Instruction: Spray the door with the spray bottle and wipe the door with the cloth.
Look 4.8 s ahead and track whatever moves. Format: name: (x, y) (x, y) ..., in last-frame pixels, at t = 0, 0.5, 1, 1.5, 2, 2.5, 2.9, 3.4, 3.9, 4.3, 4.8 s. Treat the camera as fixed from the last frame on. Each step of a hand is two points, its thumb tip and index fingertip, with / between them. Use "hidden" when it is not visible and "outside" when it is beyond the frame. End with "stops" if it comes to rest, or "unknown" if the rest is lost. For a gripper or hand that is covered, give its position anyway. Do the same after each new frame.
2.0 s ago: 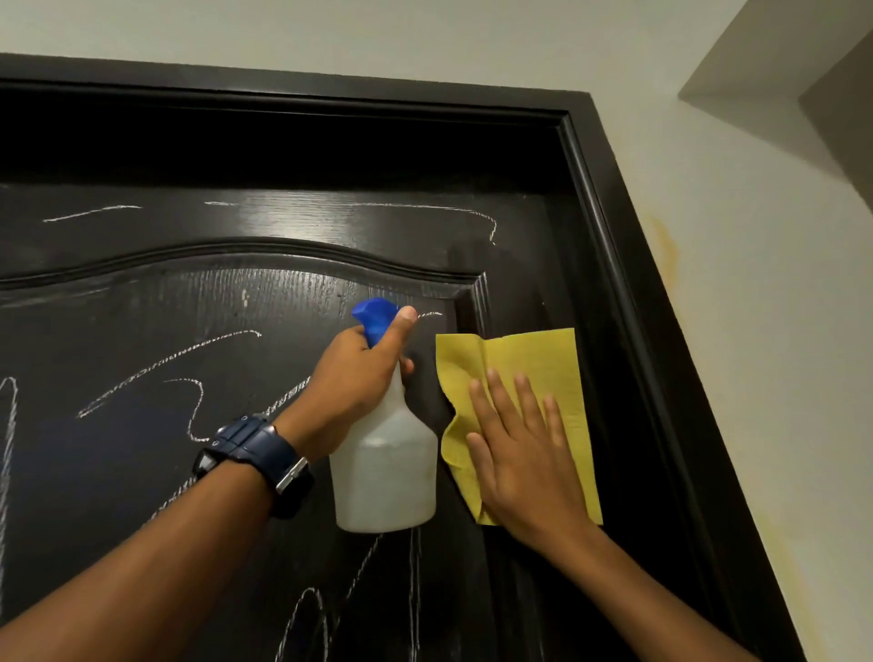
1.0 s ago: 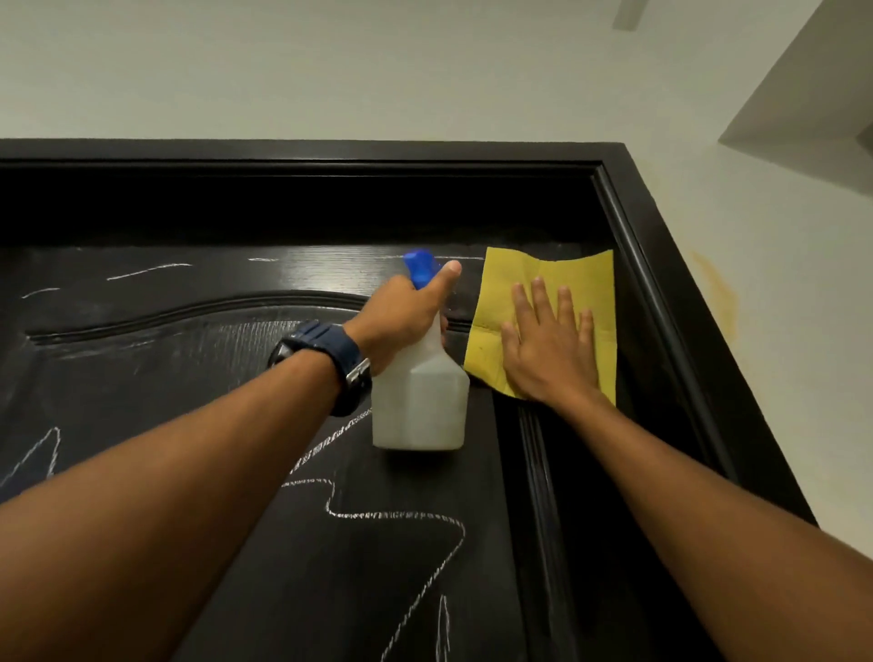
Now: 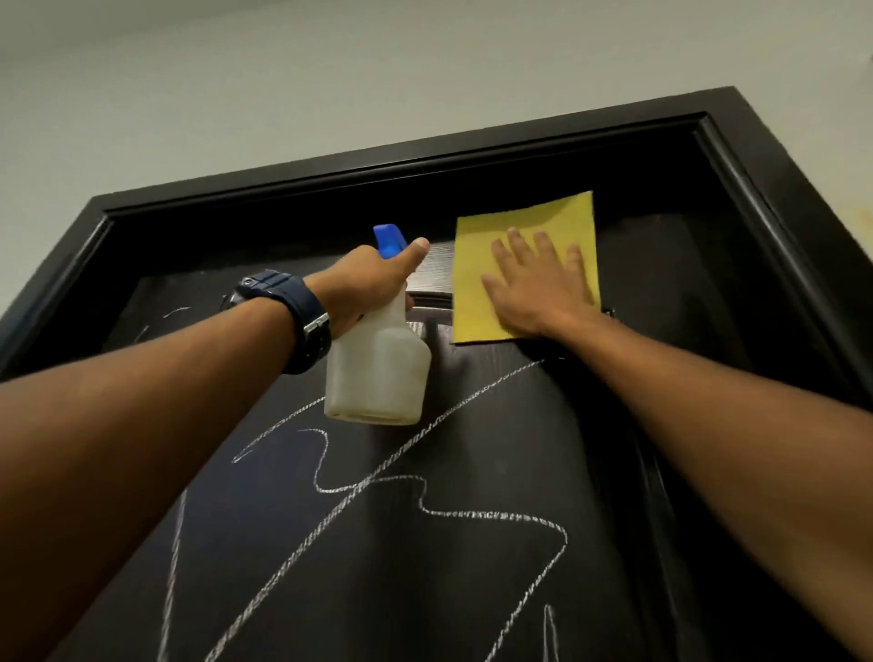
white spray bottle with blue nozzle: (381, 345) (339, 351) (143, 362) (80, 398) (176, 385) (325, 406) (309, 441) (297, 472) (284, 498) (252, 493) (149, 515)
yellow cleaning cloth: (525, 270) (537, 266) (338, 270) (203, 307) (492, 270) (647, 349) (636, 325) (564, 365) (522, 360) (476, 414) (314, 490)
left hand: (426, 238)/(410, 280) (376, 246)/(370, 282) (167, 259)/(174, 304) (109, 299)/(115, 344) (187, 278)/(212, 323) (346, 285)/(351, 336) (336, 312)/(339, 358) (330, 339)/(335, 390) (321, 347)/(320, 399) (292, 342)/(294, 403) (218, 372)/(212, 429)
right hand: (489, 270)/(506, 230) (501, 262)/(507, 227) (307, 277)/(315, 249) (171, 306)/(191, 276) (459, 265)/(491, 242) (619, 346)/(640, 313) (583, 335)/(613, 292) (503, 383)/(531, 323) (457, 366)/(497, 311) (415, 433)/(437, 366) (238, 526)/(274, 452)

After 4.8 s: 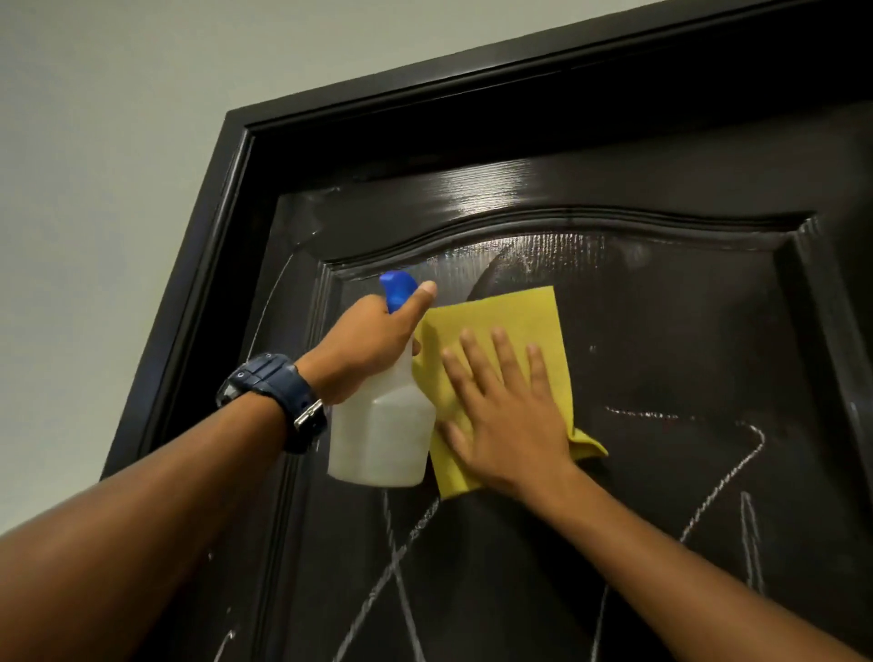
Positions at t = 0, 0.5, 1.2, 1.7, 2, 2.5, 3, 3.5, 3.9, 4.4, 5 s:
white spray bottle with blue nozzle: (386, 401) (276, 394) (233, 417) (224, 399) (217, 410) (215, 391) (264, 377) (496, 489) (674, 586) outside outside
yellow cleaning cloth: (498, 389) (437, 291) (358, 315) (360, 302) (359, 447) (414, 302) (536, 276) (790, 319) outside (852, 564) (714, 599)
left hand: (432, 279)/(419, 332) (307, 279)/(310, 324) (258, 303)/(266, 348) (246, 282)/(258, 328) (245, 289)/(253, 339) (236, 253)/(267, 314) (294, 230)/(317, 295) (527, 322)/(533, 389) (732, 391)/(693, 464) (683, 464)/(647, 533) (559, 521)/(554, 576)
right hand: (441, 416)/(451, 357) (383, 301)/(414, 250) (319, 323)/(342, 283) (322, 305)/(339, 270) (303, 462)/(323, 411) (375, 295)/(416, 255) (487, 270)/(526, 233) (730, 317)/(779, 269) (869, 660)/outside (757, 572)/(791, 487) (636, 612)/(653, 525)

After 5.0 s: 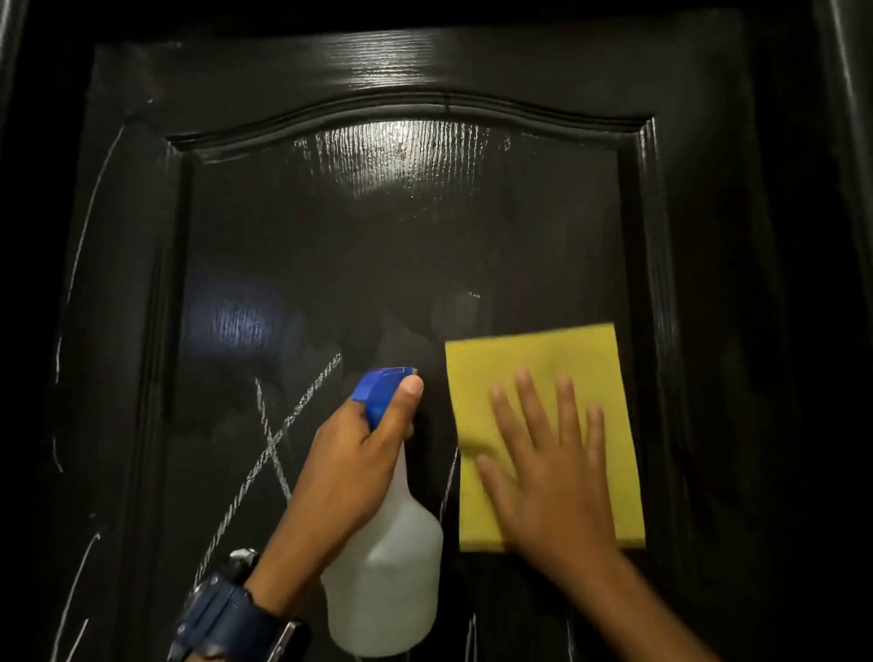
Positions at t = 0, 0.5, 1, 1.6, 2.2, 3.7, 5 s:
white spray bottle with blue nozzle: (387, 535) (352, 557) (298, 599) (102, 626) outside outside outside
yellow cleaning cloth: (542, 440) (519, 281) (472, 388) (337, 476) (226, 436) (129, 300) (144, 89)
left hand: (407, 378)/(410, 432) (374, 386)/(381, 452) (315, 426)/(331, 472) (142, 453)/(173, 486) (20, 465)/(81, 481) outside outside/(8, 360)
right hand: (484, 458)/(504, 391) (468, 293)/(489, 241) (421, 408)/(426, 352) (283, 506)/(289, 440) (175, 460)/(195, 398) (64, 328)/(89, 270) (83, 108)/(96, 58)

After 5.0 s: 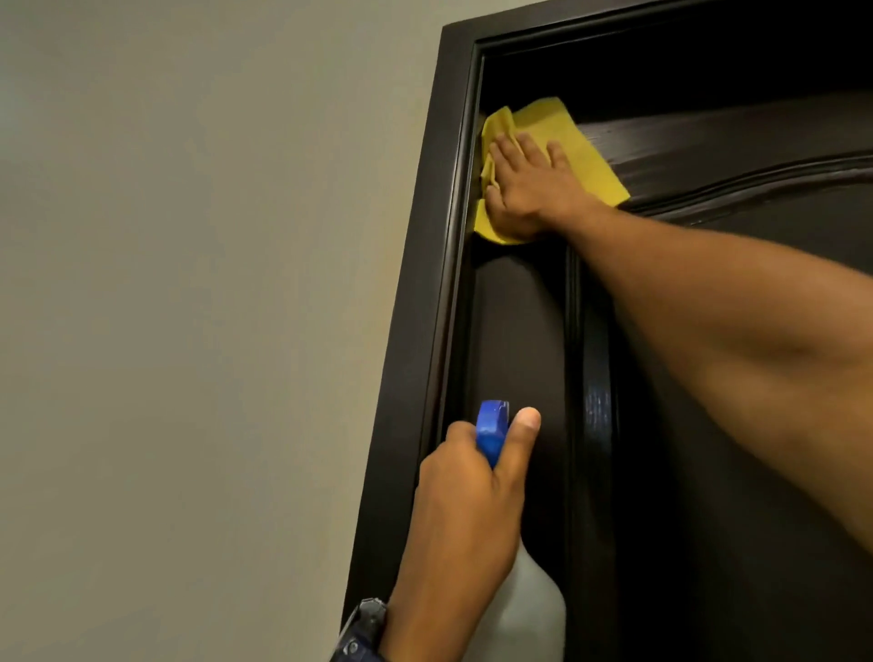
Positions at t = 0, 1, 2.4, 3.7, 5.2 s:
white spray bottle with blue nozzle: (522, 584) (499, 388) (800, 659) outside hidden
yellow cleaning cloth: (542, 168) (559, 247) outside outside outside
left hand: (532, 415)/(506, 451) (524, 216)/(508, 285) (815, 420)/(763, 469) outside outside
right hand: (487, 187)/(496, 144) (493, 271)/(512, 217) outside outside outside

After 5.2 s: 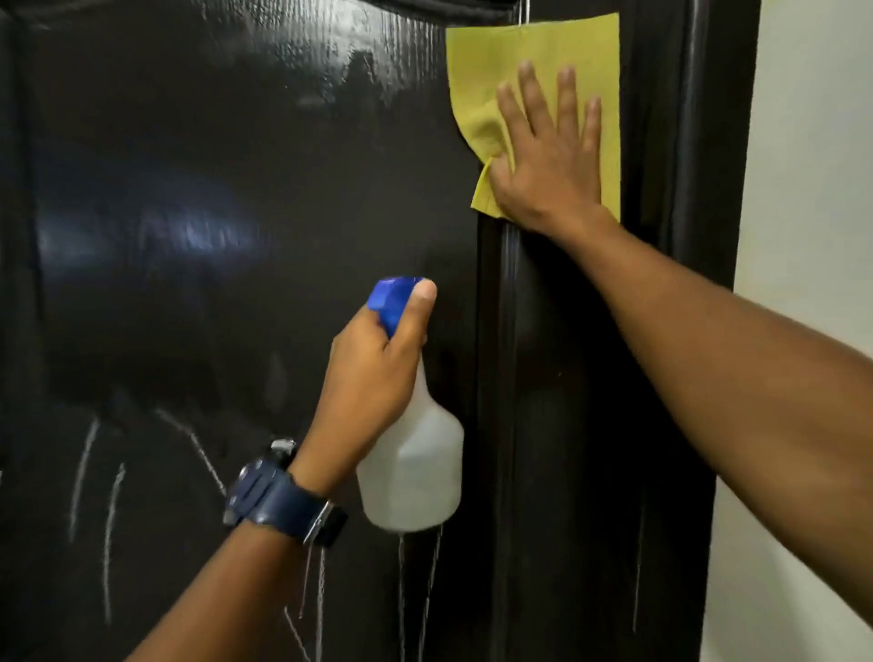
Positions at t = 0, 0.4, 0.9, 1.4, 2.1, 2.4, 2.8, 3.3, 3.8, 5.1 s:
white spray bottle with blue nozzle: (412, 430) (319, 421) (247, 415) (321, 620) (323, 595) (302, 607) (196, 606) (1, 604) outside (316, 592)
yellow cleaning cloth: (539, 119) (546, 372) (542, 297) (543, 432) (515, 486) (496, 466) (355, 424) (155, 419) (86, 421) (534, 540)
left hand: (423, 279)/(415, 335) (316, 263)/(335, 320) (239, 259)/(272, 306) (341, 494)/(348, 501) (341, 480)/(344, 494) (314, 495)/(322, 506) (198, 498)/(227, 493) (5, 504)/(44, 516) outside (302, 495)/(333, 492)
right hand: (501, 164)/(513, 94) (506, 403)/(522, 339) (487, 326)/(515, 266) (503, 466)/(517, 406) (470, 528)/(485, 455) (460, 512)/(458, 441) (328, 481)/(296, 415) (108, 478)/(90, 404) (43, 467)/(43, 393) (496, 553)/(552, 501)

